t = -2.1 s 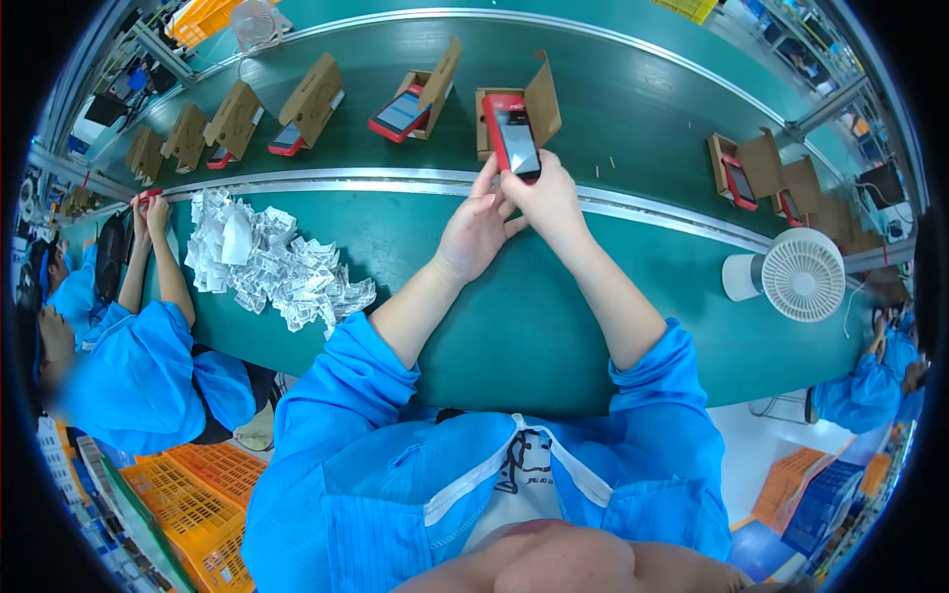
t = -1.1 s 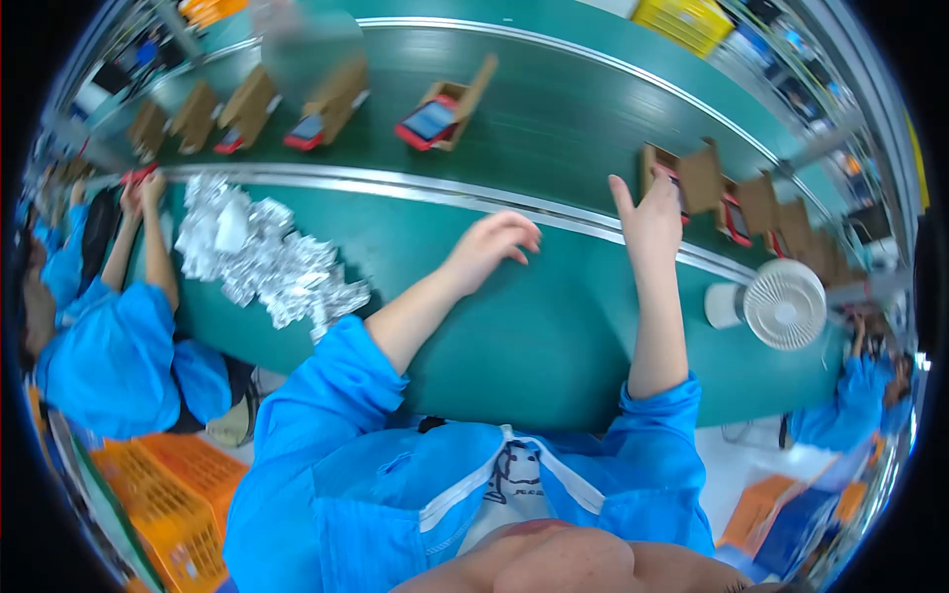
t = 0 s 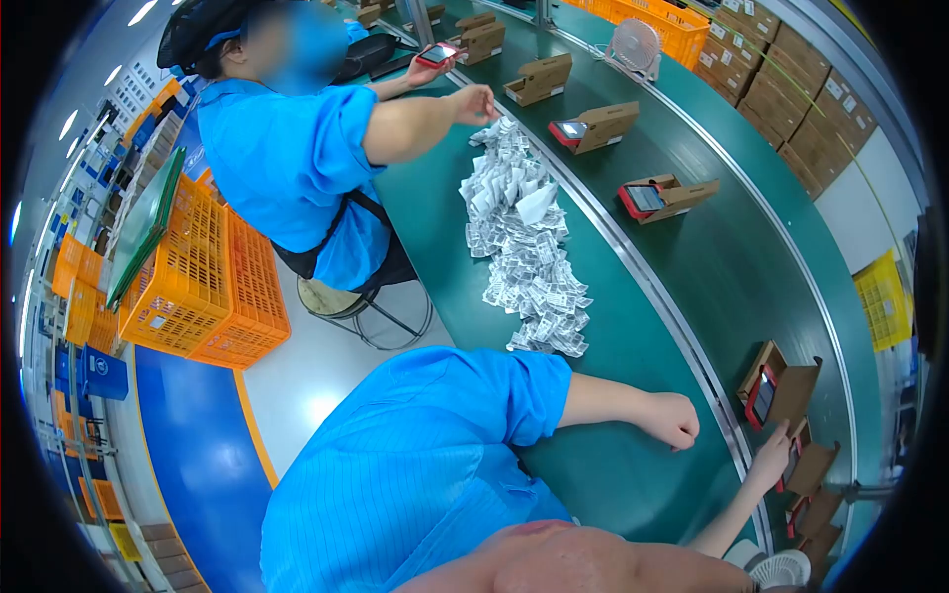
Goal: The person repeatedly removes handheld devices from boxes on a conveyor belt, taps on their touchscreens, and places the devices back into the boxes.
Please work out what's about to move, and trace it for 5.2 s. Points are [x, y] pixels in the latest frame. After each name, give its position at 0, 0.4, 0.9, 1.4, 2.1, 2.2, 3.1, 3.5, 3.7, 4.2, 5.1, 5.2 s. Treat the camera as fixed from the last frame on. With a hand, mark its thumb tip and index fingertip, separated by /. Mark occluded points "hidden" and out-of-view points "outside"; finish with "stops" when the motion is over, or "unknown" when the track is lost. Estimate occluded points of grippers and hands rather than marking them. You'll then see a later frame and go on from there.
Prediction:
red handheld device: [761, 396] [767, 387] [771, 391] [704, 415] [718, 430] [722, 433] [724, 436] [727, 436] [727, 436] [730, 439] [748, 429] [758, 437]
left hand: [684, 444]/[670, 448] [684, 443]/[670, 446] [691, 439]/[676, 445] [710, 384]/[719, 410] [702, 441]/[727, 417] [702, 448]/[729, 420] [693, 452]/[727, 423] [694, 451]/[726, 422] [694, 451]/[726, 420] [693, 451]/[724, 423] [697, 437]/[730, 412] [698, 445]/[728, 426]
right hand: [786, 420]/[770, 442] [752, 377]/[774, 405] [764, 398]/[779, 419] [694, 436]/[720, 421] [728, 446]/[723, 429] [731, 449]/[725, 431] [723, 444]/[719, 432] [723, 444]/[719, 430] [721, 442]/[718, 430] [724, 442]/[717, 434] [687, 438]/[737, 428] [714, 448]/[747, 440]

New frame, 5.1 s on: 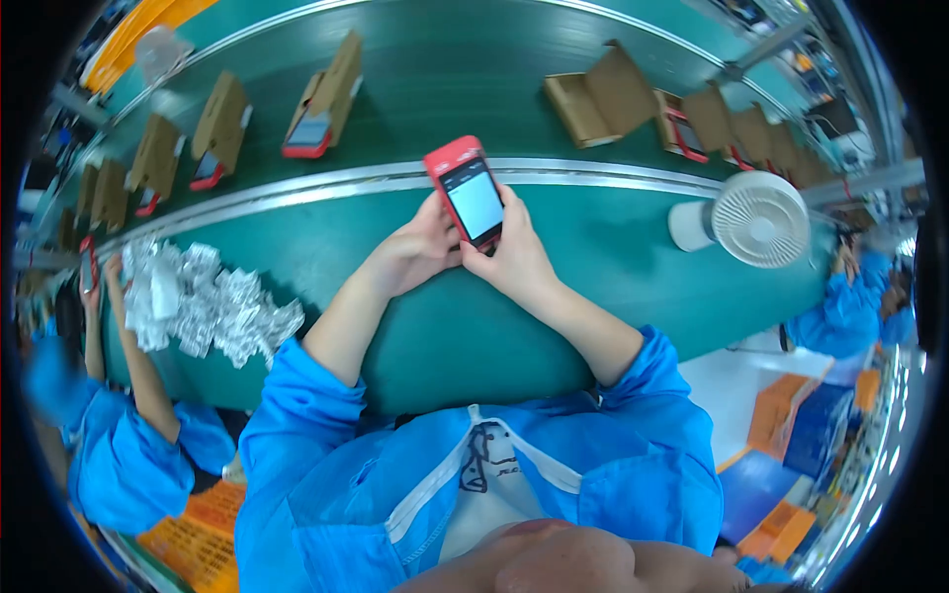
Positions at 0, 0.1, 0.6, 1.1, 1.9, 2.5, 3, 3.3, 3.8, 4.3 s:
red handheld device: [467, 193] [505, 176] [621, 117] stops
red handheld device: [307, 135] [307, 135] [307, 135] [307, 135] [374, 187] [470, 204] [484, 214] stops
left hand: [444, 255]/[470, 179] [455, 260]/[485, 191] [468, 254]/[493, 210] [473, 251]/[496, 232] [455, 220]/[482, 228] [441, 192]/[472, 184] [478, 253]/[483, 192] stops
right hand: [464, 247]/[501, 178] [501, 221]/[531, 170] [598, 131]/[628, 135] [503, 126]/[551, 109] [415, 180]/[409, 217] [494, 219]/[492, 182] [508, 207]/[489, 204] [495, 219]/[490, 218] [494, 216]/[488, 216] [489, 223]/[487, 217]

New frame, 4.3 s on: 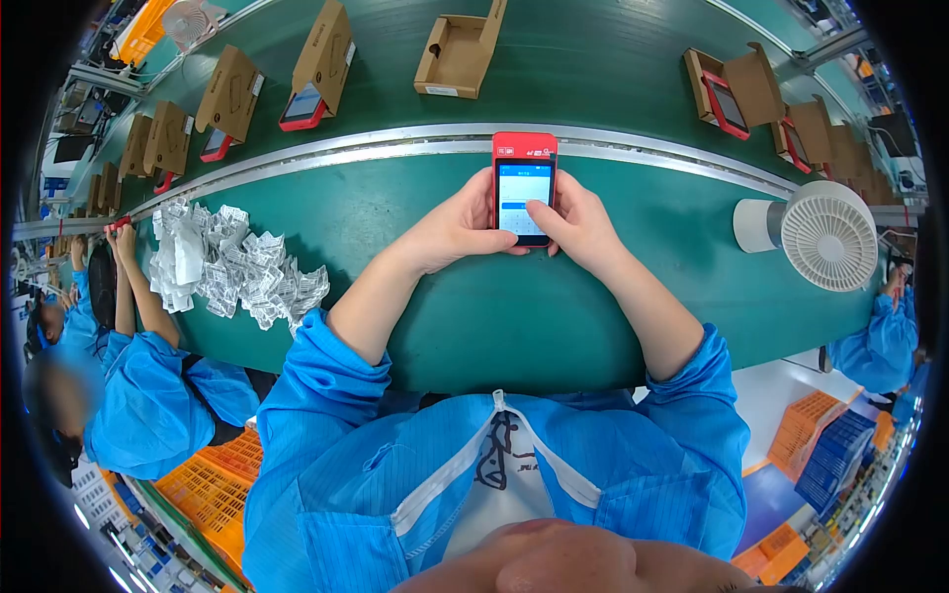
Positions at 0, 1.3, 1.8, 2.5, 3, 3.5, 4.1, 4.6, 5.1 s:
red handheld device: [523, 191] [495, 136] [572, 55] [634, 64] stops
red handheld device: [302, 108] [302, 108] [302, 108] [302, 108] [378, 82] [392, 140] [490, 154] [520, 177] [515, 180]
open cardboard box: [458, 53] [458, 53] [553, 33] [639, 43] stops
left hand: [517, 238]/[524, 165] [453, 183]/[473, 117] [472, 183]/[475, 128] [503, 253]/[490, 250] [493, 264]/[484, 265] [499, 217]/[500, 230] [429, 148]/[491, 153] [488, 172]/[519, 149] [502, 221]/[521, 153]
right hand: [531, 199]/[531, 191] [466, 206]/[513, 133] [522, 84]/[565, 65] [351, 141]/[383, 128] [378, 88]/[362, 113] [420, 143]/[405, 176] [534, 180]/[532, 184] [554, 165]/[528, 167] [551, 167]/[527, 169]

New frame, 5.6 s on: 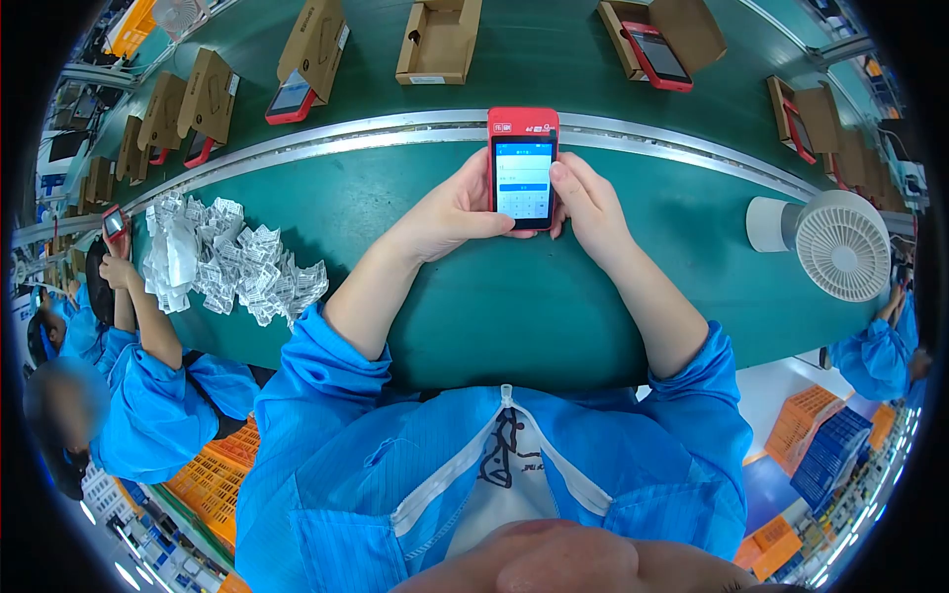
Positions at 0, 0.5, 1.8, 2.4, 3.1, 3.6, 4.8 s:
red handheld device: [523, 170] [524, 173] [533, 173] [517, 64] [609, 35] [658, 56] [658, 56]
red handheld device: [289, 98] [289, 98] [289, 98] [289, 98] [289, 98] [391, 66] [521, 159]
open cardboard box: [439, 40] [439, 40] [439, 40] [439, 40] [617, 17] [662, 34] [662, 34]
left hand: [514, 222]/[525, 144] [513, 223]/[527, 144] [511, 215]/[526, 152] [434, 145]/[480, 99] [513, 212]/[519, 222] [513, 258]/[501, 258] [461, 152]/[504, 138]
right hand: [555, 165]/[534, 168] [542, 174]/[536, 176] [549, 174]/[537, 165] [472, 98]/[526, 78] [512, 60]/[580, 39] [382, 85]/[374, 108] [554, 159]/[537, 151]

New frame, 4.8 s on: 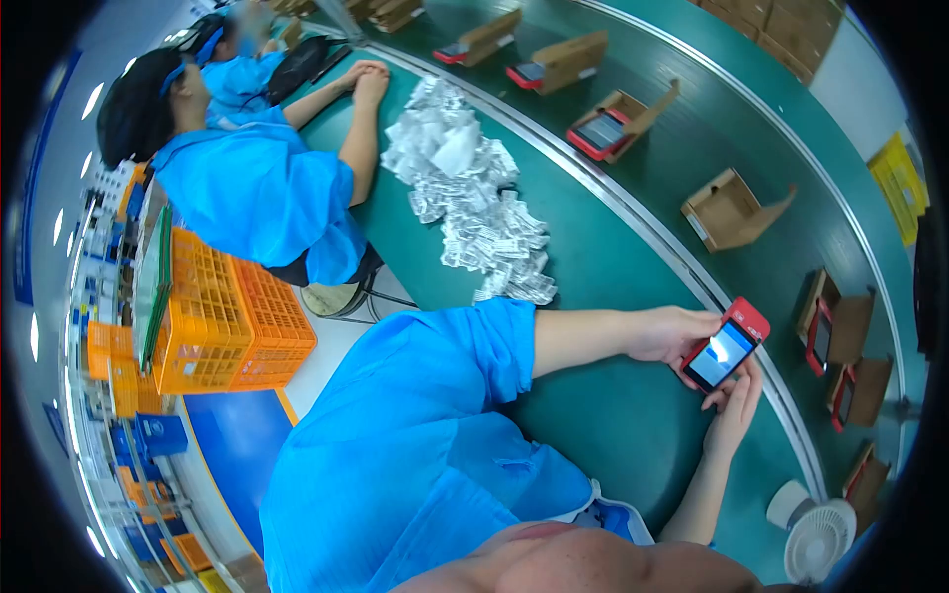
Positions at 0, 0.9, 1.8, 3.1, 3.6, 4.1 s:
red handheld device: [724, 348] [715, 356] [706, 350] [708, 312] [772, 278] [788, 301]
left hand: [719, 321]/[737, 332] [706, 386]/[741, 346] [705, 387]/[739, 346] [724, 297]/[745, 311] [717, 281]/[738, 304] [674, 393]/[669, 399]
right hand: [748, 370]/[738, 353] [741, 378]/[729, 369] [736, 375]/[726, 373] [735, 368]/[708, 363] [790, 312]/[768, 311] [694, 221]/[668, 230]

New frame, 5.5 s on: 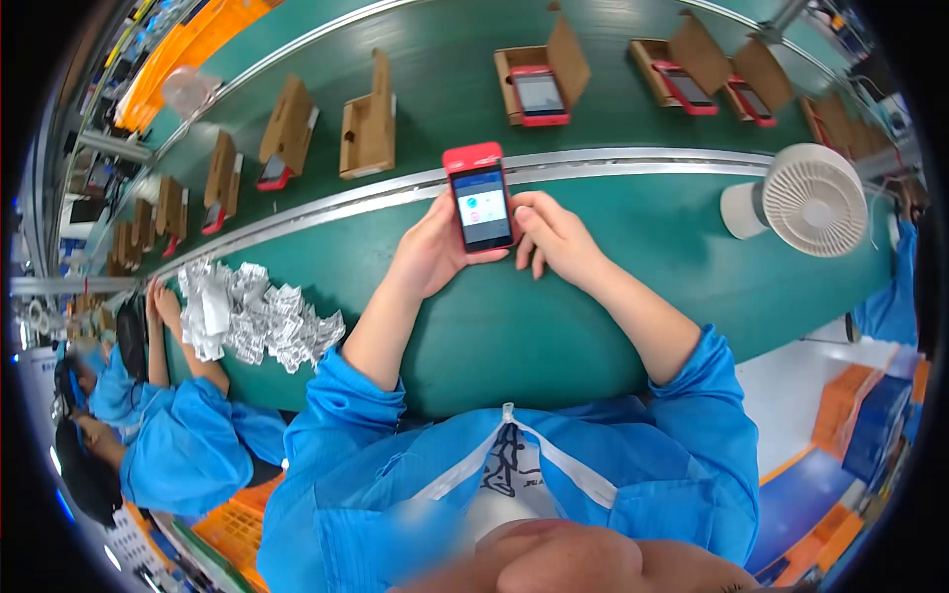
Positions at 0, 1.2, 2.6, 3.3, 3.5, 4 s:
red handheld device: [480, 200] [486, 217] [472, 219] [477, 224] stops
left hand: [446, 191]/[483, 176] [473, 256]/[487, 196] [466, 260]/[471, 198] [476, 265]/[480, 198] [478, 268]/[485, 203] [463, 231]/[482, 200]
right hand: [517, 209]/[507, 207] [510, 207]/[503, 232] [485, 223]/[492, 231] [492, 222]/[496, 230] [501, 213]/[496, 221] [513, 199]/[502, 221]

